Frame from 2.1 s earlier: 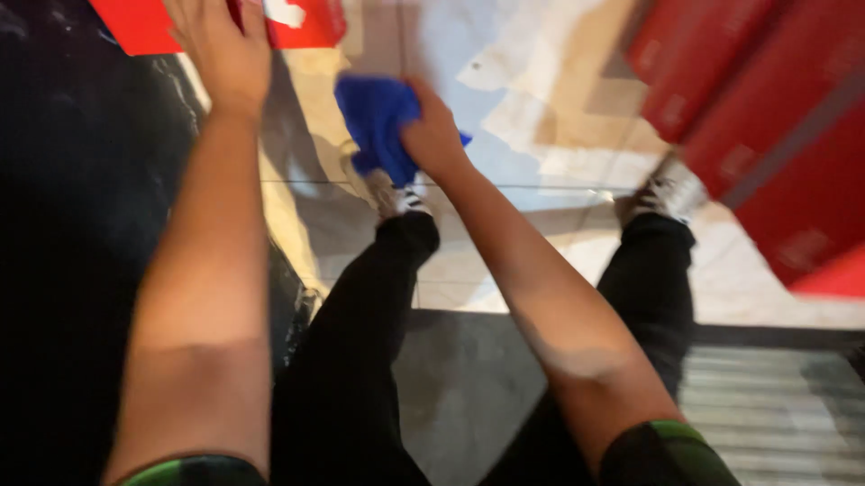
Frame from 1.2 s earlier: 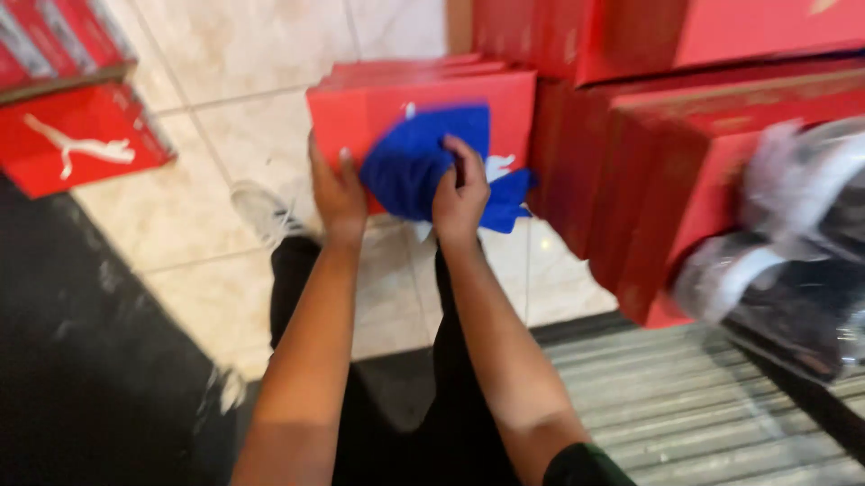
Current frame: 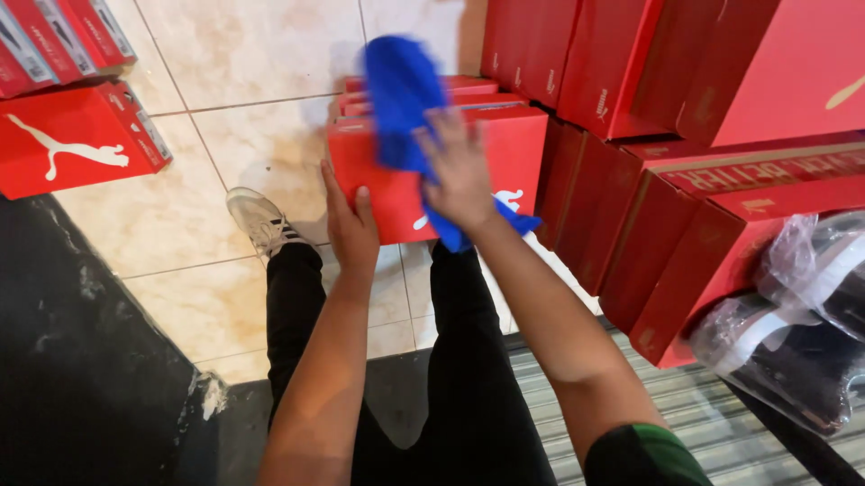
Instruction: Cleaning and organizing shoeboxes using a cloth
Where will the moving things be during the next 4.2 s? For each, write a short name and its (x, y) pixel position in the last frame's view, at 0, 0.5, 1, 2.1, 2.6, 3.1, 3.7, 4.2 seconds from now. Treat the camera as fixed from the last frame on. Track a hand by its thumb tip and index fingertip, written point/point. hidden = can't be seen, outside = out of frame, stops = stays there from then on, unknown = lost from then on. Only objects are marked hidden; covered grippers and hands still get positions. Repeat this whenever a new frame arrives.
blue cloth: (408, 115) (504, 111) (507, 220) (488, 150) (513, 250) (435, 290) (412, 307) (450, 367)
red Puma shoebox: (439, 175) (412, 176) (426, 175) (429, 173) (449, 191) (451, 219) stops
left hand: (364, 190)/(324, 165) (359, 186)/(321, 161) (357, 184)/(320, 158) (361, 185)/(324, 158) (338, 242)/(323, 209) (368, 330)/(336, 282) (357, 323)/(338, 281) (347, 322)/(343, 276)
right hand: (430, 165)/(421, 119) (503, 136)/(508, 93) (534, 202)/(532, 190) (422, 180)/(443, 147) (556, 274)/(561, 241) (438, 324)/(427, 299) (435, 330)/(414, 333) (425, 285)/(427, 301)

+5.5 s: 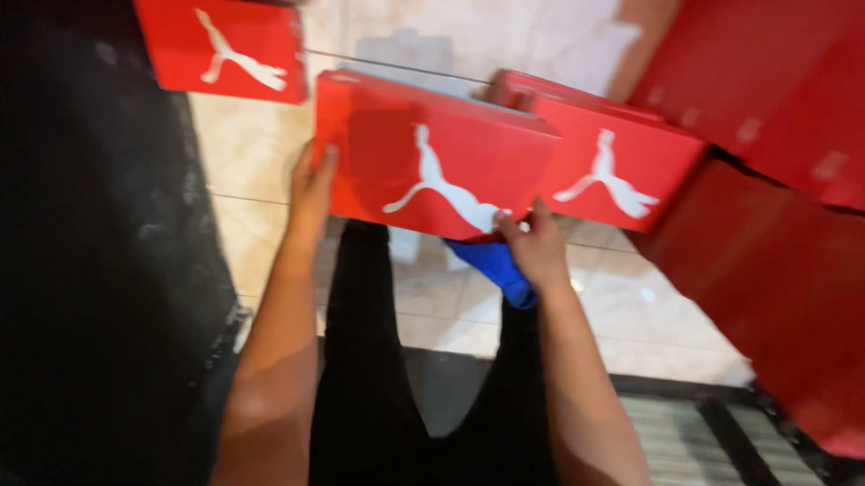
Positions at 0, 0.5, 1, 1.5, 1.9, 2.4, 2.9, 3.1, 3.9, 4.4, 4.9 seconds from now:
blue cloth: (497, 267) (311, 147) (248, 128) (424, 192) (654, 137) (651, 133) (556, 124) (615, 143) (585, 208) (525, 175) (503, 221)
red Puma shoebox: (430, 162) (241, 74) (193, 56) (207, 65) stops
red Puma shoebox: (608, 162) (608, 162) (608, 162) (608, 162) (558, 154) (540, 163) (578, 170) (564, 168) (559, 166) (570, 164) (593, 154)
left hand: (337, 137)/(322, 128) (159, 63)/(170, 62) (183, 56)/(138, 26) (305, 98)/(280, 69) (530, 133)/(506, 103) (539, 128)/(519, 104) (535, 139)/(514, 107) (540, 134)/(516, 108) (528, 127)/(502, 100) (524, 130)/(500, 101) (494, 214)/(498, 188)
right hand: (495, 214)/(511, 193) (317, 109)/(341, 85) (258, 93)/(287, 70) (472, 178)/(455, 173) (550, 175)/(603, 152) (620, 141)/(647, 119) (549, 89)/(547, 93) (629, 102)/(630, 97) (638, 221)/(637, 216) (525, 185)/(519, 180) (538, 200)/(518, 206)

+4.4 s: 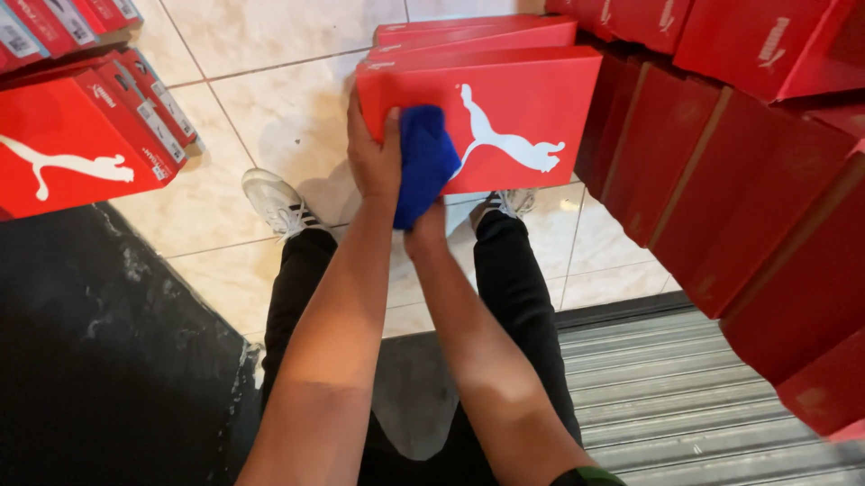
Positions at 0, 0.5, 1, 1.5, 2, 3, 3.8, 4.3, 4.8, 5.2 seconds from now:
blue cloth: (424, 159) (398, 232) (370, 129) (321, 225) (407, 268) (504, 228) (393, 248) (523, 261) (497, 212) (271, 255)
red Puma shoebox: (480, 124) (477, 117) (471, 115) (479, 161) (468, 182) (495, 181) (486, 169) (494, 115) (447, 126) (153, 183)
left hand: (398, 109)/(355, 85) (388, 226)/(378, 197) (352, 67)/(340, 36) (339, 193)/(310, 153) (363, 251)/(341, 208) (397, 202)/(389, 204) (381, 194)/(377, 192) (403, 125)/(390, 123) (354, 115)/(347, 88) outside/(31, 188)
right hand: (426, 172)/(422, 165) (428, 197)/(413, 207) (474, 125)/(494, 39) (492, 279)/(517, 249) (441, 309)/(439, 266) (530, 247)/(531, 201) (431, 262)/(434, 244) (555, 207)/(580, 184) (521, 163)/(525, 154) (250, 212)/(280, 172)

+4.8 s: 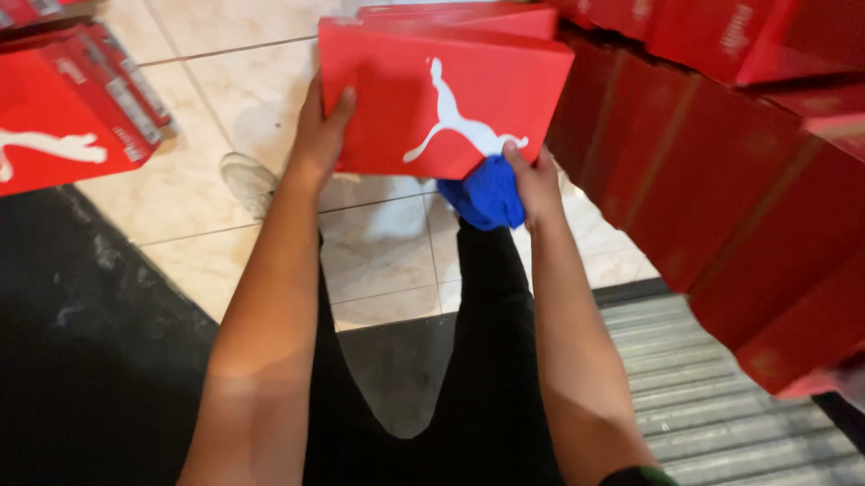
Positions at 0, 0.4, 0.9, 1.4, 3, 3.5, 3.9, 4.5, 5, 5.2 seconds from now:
blue cloth: (487, 193) (260, 232) (71, 241) (186, 204) (389, 32) (533, 45) (532, 135) (372, 188) (365, 130) (357, 70)
red Puma shoebox: (439, 105) (116, 157) outside outside (80, 162) stops
red Puma shoebox: (466, 22) (466, 22) (466, 22) (466, 22) (443, 84) (429, 104) (446, 115) (456, 97) (446, 90) (446, 92)
left hand: (347, 90)/(339, 63) outside outside outside (379, 125)/(355, 92) (370, 134)/(350, 104) (376, 126)/(351, 96) (388, 133)/(361, 121) (328, 96)/(341, 92) (322, 6)/(332, 8)
right hand: (511, 144)/(515, 136) (238, 188)/(268, 147) (59, 205)/(93, 162) (195, 171)/(191, 172) (388, 21)/(408, 18) (523, 76)/(539, 50) (528, 150)/(525, 147) (366, 172)/(367, 174) (450, 115)/(467, 28) (452, 113)/(454, 32)

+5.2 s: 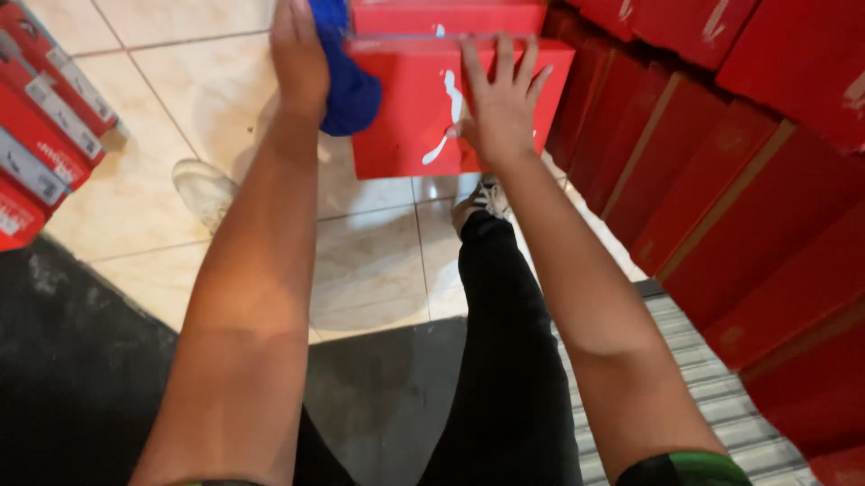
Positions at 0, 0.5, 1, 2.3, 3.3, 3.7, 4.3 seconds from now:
blue cloth: (345, 81) (317, 138) (440, 262) (564, 313) (505, 171) (318, 290) outside
red Puma shoebox: (453, 111) (458, 121) (471, 169) (462, 164) (443, 112) (169, 220) outside
left hand: (300, 5)/(311, 6) (274, 104)/(288, 108) (436, 245)/(445, 231) (359, 200)/(348, 177) (351, 102)/(335, 79) outside outside
right hand: (456, 131)/(463, 40) (466, 126)/(479, 62) (433, 296)/(437, 232) (575, 301)/(584, 281) (521, 179)/(517, 150) (333, 308)/(321, 262) outside

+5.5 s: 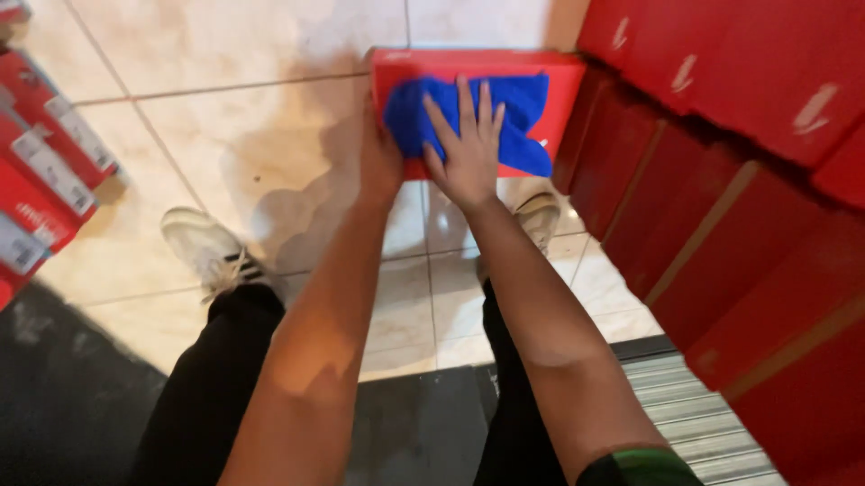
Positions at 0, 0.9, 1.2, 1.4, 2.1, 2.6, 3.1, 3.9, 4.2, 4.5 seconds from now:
blue cloth: (466, 119) (509, 38) (522, 139) (478, 184) (373, 203) (303, 142) (303, 150) (455, 181) (499, 183) (426, 244)
red Puma shoebox: (476, 111) (412, 117) (420, 116) (425, 117) (450, 102) (442, 100) (456, 145) (457, 150) (455, 161) (457, 151)
left hand: (385, 123)/(373, 93) (331, 136)/(323, 118) (331, 118)/(316, 103) (339, 108)/(323, 92) (318, 189)/(314, 174) (334, 104)/(322, 88) (293, 198)/(295, 163) (365, 199)/(370, 196) (360, 210)/(367, 207) (341, 202)/(358, 200)
right hand: (425, 144)/(427, 97) (505, 32)/(518, 17) (527, 129)/(517, 130) (496, 177)/(481, 157) (433, 168)/(441, 146) (449, 115)/(466, 30) (493, 219)/(521, 217) (439, 207)/(438, 190) (512, 199)/(523, 173) (420, 258)/(418, 211)

